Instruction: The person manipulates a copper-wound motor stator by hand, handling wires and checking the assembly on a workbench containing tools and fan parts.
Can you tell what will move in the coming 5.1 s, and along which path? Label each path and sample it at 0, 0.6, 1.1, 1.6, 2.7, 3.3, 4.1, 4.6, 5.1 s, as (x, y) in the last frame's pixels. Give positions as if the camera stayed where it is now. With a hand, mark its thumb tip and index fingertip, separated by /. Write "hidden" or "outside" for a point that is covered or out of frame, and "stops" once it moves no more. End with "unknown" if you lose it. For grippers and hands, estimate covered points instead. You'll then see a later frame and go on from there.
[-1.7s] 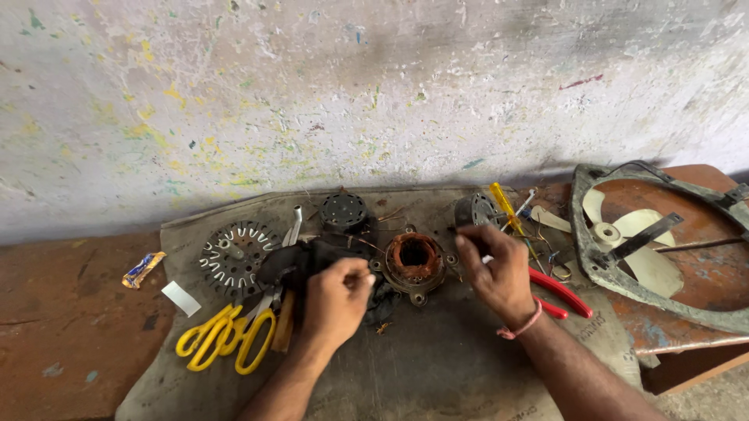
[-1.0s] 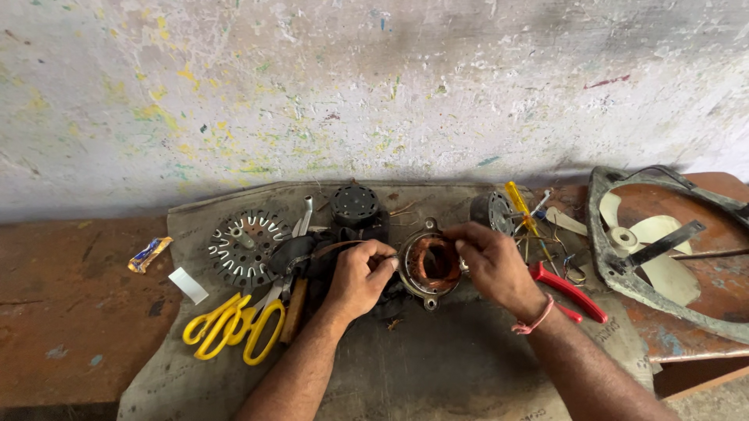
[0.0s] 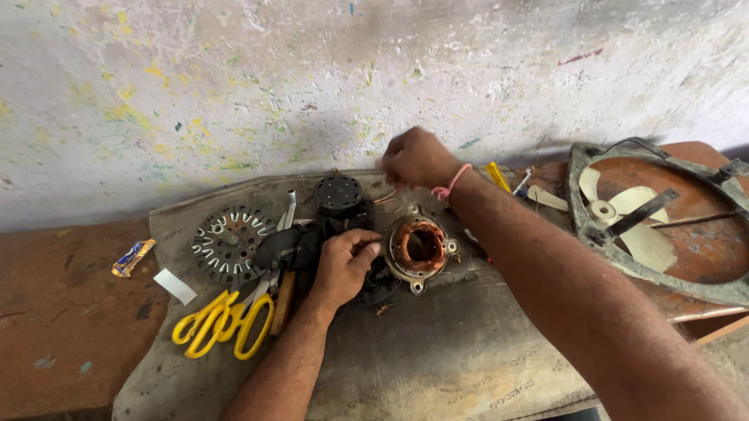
right hand: (380, 162)/(385, 172) (433, 313)/(408, 287) (430, 349)/(416, 335) (448, 255)/(454, 264) (458, 252)/(451, 255) (465, 241)/(460, 236) (426, 269)/(431, 258) (492, 220)/(484, 219) (449, 246)/(453, 236)

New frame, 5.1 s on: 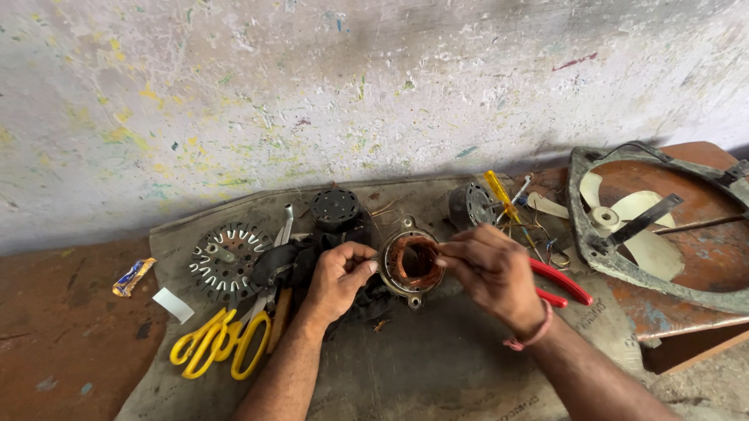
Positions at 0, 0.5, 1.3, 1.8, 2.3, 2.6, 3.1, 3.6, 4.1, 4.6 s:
left hand: (374, 264)/(375, 258) (375, 264)/(376, 258) (374, 262)/(376, 256) (370, 263)/(373, 258) (370, 265)/(373, 260) (369, 264)/(372, 260) (369, 264)/(372, 259) (369, 262)/(372, 258) (370, 259)/(374, 252) (372, 268)/(373, 240)
right hand: (439, 260)/(443, 250) (420, 220)/(415, 207) (425, 140)/(431, 132) (465, 229)/(463, 230) (449, 283)/(435, 260) (454, 285)/(428, 265) (456, 296)/(439, 275) (457, 284)/(445, 248) (453, 272)/(446, 248) (456, 268)/(450, 252)

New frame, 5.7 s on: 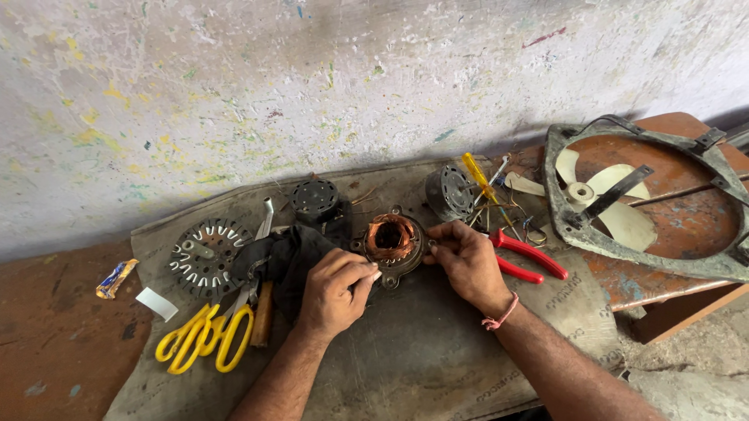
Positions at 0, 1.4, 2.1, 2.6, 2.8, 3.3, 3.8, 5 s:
left hand: (375, 271)/(373, 270) (356, 224)/(355, 231) (363, 218)/(361, 223) (354, 203)/(353, 218) (349, 200)/(348, 213) (341, 196)/(341, 204) (318, 184)/(320, 194) (390, 249)/(376, 237)

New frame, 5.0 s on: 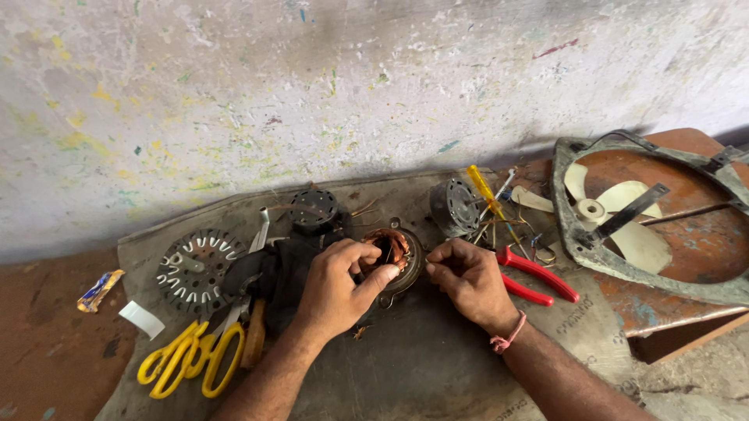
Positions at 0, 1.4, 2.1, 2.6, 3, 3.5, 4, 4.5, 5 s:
thin copper wire piece: hidden (301, 227) (300, 225) (319, 224) (301, 229) hidden hidden hidden hidden
left hand: (394, 271)/(379, 257) (360, 249)/(363, 249) (322, 225)/(333, 225) (317, 222)/(330, 221) (348, 239)/(348, 227) (349, 240)/(356, 238) (349, 242)/(351, 236) (362, 230)/(361, 237) (302, 188)/(303, 192)

